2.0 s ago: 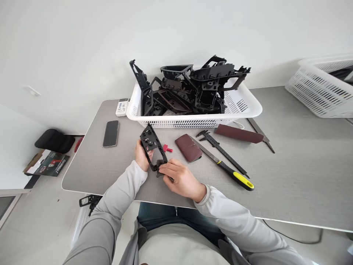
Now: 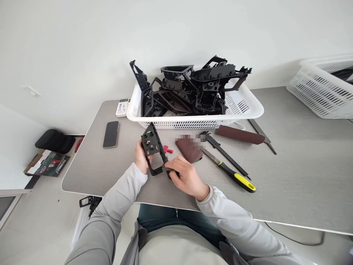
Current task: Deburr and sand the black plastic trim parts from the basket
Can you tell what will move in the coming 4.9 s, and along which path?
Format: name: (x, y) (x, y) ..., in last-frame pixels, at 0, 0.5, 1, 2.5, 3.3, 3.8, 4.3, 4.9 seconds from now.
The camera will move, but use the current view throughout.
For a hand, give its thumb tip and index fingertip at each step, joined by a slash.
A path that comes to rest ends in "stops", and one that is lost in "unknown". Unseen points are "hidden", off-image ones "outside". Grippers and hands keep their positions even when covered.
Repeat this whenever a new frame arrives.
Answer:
black plastic trim part: (154, 149) (157, 151) (152, 149) (167, 159) (155, 149) (154, 150) (153, 149) (158, 154)
dark gray sandpaper piece: (170, 172) (176, 172) (164, 174) (185, 157) (209, 135) (209, 142) stops
black caliper: (221, 151) (221, 151) (221, 151) (221, 151) (214, 141) (211, 138) (215, 142) (229, 137)
left hand: (145, 138)/(148, 145) (147, 139)/(151, 145) (143, 141)/(143, 146) (159, 142)/(161, 145) (145, 133)/(153, 137) (146, 134)/(152, 138) (145, 134)/(149, 140) (152, 136)/(158, 139)
right hand: (174, 166)/(165, 169) (177, 166)/(169, 172) (168, 173)/(158, 173) (183, 149)/(178, 146) (201, 137)/(198, 128) (213, 153)/(209, 153) (222, 150)/(218, 147) (229, 138)/(227, 136)

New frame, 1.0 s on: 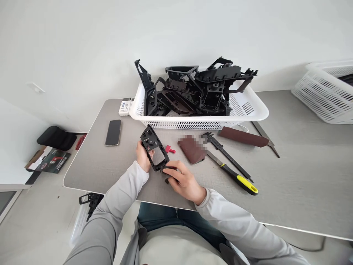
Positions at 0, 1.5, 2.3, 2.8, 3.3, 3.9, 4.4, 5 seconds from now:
black plastic trim part: (154, 148) (169, 158) (157, 149) (157, 150) (156, 149) (160, 153) (164, 158) (167, 163)
dark gray sandpaper piece: (169, 173) (191, 156) (215, 136) (215, 142) stops
black caliper: (224, 153) (224, 153) (217, 143) (214, 139) (218, 143) (232, 139) (238, 141) (195, 151)
left hand: (146, 140)/(145, 145) (162, 142)/(163, 144) (148, 133)/(156, 136) (149, 133)/(155, 137) (148, 133)/(152, 139) (155, 136)/(161, 139) (161, 138)/(167, 145) (169, 144)/(175, 150)
right hand: (170, 173)/(160, 172) (186, 149)/(181, 146) (204, 137)/(201, 129) (215, 155)/(212, 154) (225, 151)/(221, 148) (232, 139)/(231, 137) (231, 141)/(236, 142) (191, 152)/(184, 142)

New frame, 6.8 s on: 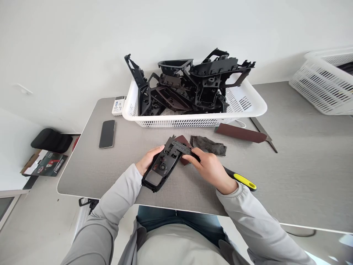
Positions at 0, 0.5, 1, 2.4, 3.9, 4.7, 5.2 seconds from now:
black plastic trim part: (161, 166) (164, 161) (177, 163) (181, 165) (171, 156) (152, 142) (153, 143)
black caliper: (190, 153) (205, 142) (194, 146) (199, 145) hidden (189, 150) (189, 151)
left hand: (165, 146)/(170, 153) (162, 142)/(169, 148) (162, 146)/(160, 148) (154, 137)/(148, 150) (166, 158)/(171, 154) (158, 145)/(155, 140) (159, 145)/(157, 141)
right hand: (185, 155)/(189, 160) (191, 143)/(192, 148) (182, 150)/(184, 156) (184, 150)/(181, 155) unknown

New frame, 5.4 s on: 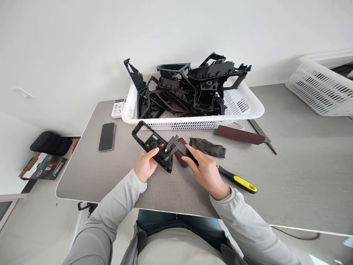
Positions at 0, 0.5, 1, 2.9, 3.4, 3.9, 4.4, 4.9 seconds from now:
black plastic trim part: (153, 146) (152, 146) (152, 146) (151, 162) (176, 179) (167, 170) stops
black caliper: (189, 154) (187, 154) (187, 154) (189, 160) (196, 154) (190, 155) (183, 158) (183, 158)
left hand: (159, 147)/(157, 144) (159, 147)/(157, 143) (159, 147)/(157, 144) (167, 166)/(173, 165) (173, 160)/(177, 159) (160, 153)/(164, 153) (151, 151)/(155, 148) (152, 151)/(154, 151)
right hand: (184, 157)/(182, 145) (183, 157)/(182, 145) (183, 159)/(181, 146) (188, 151)/(181, 143) (190, 148)/(185, 141) (182, 153)/(179, 150) (178, 159)/(176, 150) (178, 159)/(176, 152)

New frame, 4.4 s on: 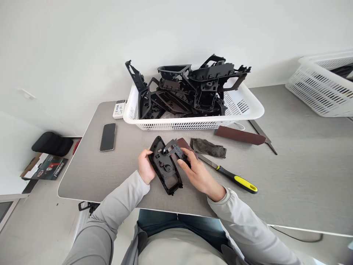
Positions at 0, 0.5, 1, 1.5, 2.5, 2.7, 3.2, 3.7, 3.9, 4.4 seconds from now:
black plastic trim part: (165, 166) (167, 167) (168, 167) (167, 166) (162, 160) (161, 160) (162, 162) (161, 166) (160, 166) (161, 161)
black caliper: (184, 158) (184, 158) (182, 158) (181, 158) (203, 147) (206, 147) (212, 154) stops
small red plastic piece: (168, 153) (168, 153) (168, 153) (168, 153) (168, 153) (168, 153) (170, 151) (168, 157) (170, 158) (177, 155)
left hand: (152, 151)/(156, 148) (153, 151)/(155, 151) (154, 148)/(156, 150) (155, 147)/(158, 150) (150, 144)/(153, 146) (150, 143)/(154, 144) (150, 137)/(159, 144) (161, 146)/(161, 148) (162, 152)/(164, 151) (168, 154)/(165, 151)
right hand: (179, 159)/(177, 150) (179, 159)/(177, 152) (177, 159)/(176, 151) (177, 159)/(175, 152) (194, 146)/(196, 142) (201, 145)/(202, 140) (170, 151)/(169, 153) (171, 151)/(170, 155) (169, 154)/(168, 157) (174, 153)/(173, 154)

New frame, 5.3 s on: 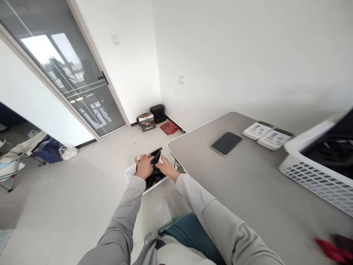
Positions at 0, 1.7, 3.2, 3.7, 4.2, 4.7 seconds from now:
left hand: (157, 163)/(154, 159) outside (314, 178)/(345, 209) (317, 182)/(340, 212) (316, 185)/(329, 209) (322, 186)/(337, 214)
right hand: (154, 160)/(153, 154) outside outside outside outside outside/(339, 236)

